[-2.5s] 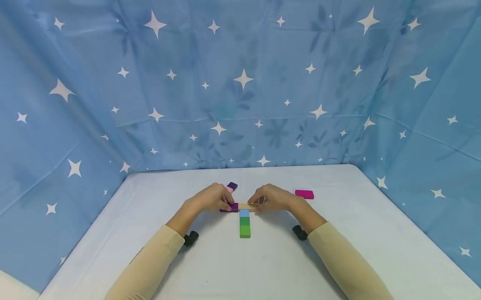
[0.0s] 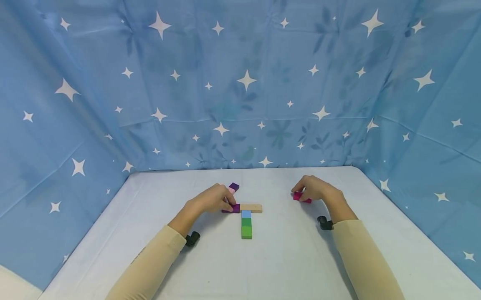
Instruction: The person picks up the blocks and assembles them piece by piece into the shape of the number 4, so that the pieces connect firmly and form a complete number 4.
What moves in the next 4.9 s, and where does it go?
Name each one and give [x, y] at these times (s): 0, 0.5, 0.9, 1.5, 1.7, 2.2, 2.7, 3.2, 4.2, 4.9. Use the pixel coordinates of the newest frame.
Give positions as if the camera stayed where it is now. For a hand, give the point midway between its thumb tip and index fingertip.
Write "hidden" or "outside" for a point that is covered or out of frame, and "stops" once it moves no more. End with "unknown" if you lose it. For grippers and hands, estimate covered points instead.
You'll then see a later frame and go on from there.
magenta rectangular block: [302, 197] [292, 199] [284, 197] [276, 197] [276, 197] [269, 196] [263, 193] [259, 194] [249, 197] [247, 197]
right hand: [300, 198] [296, 201] [289, 199] [280, 198] [280, 197] [274, 196] [265, 192] [263, 192] [253, 195] [250, 197]

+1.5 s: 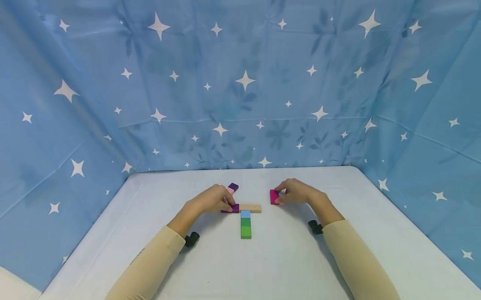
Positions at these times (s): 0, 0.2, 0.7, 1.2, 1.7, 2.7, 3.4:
magenta rectangular block: [274, 197] [275, 197] [268, 196] [262, 193] [258, 194] [248, 197] [246, 197]
right hand: [279, 198] [279, 197] [273, 196] [264, 192] [262, 192] [252, 195] [249, 197]

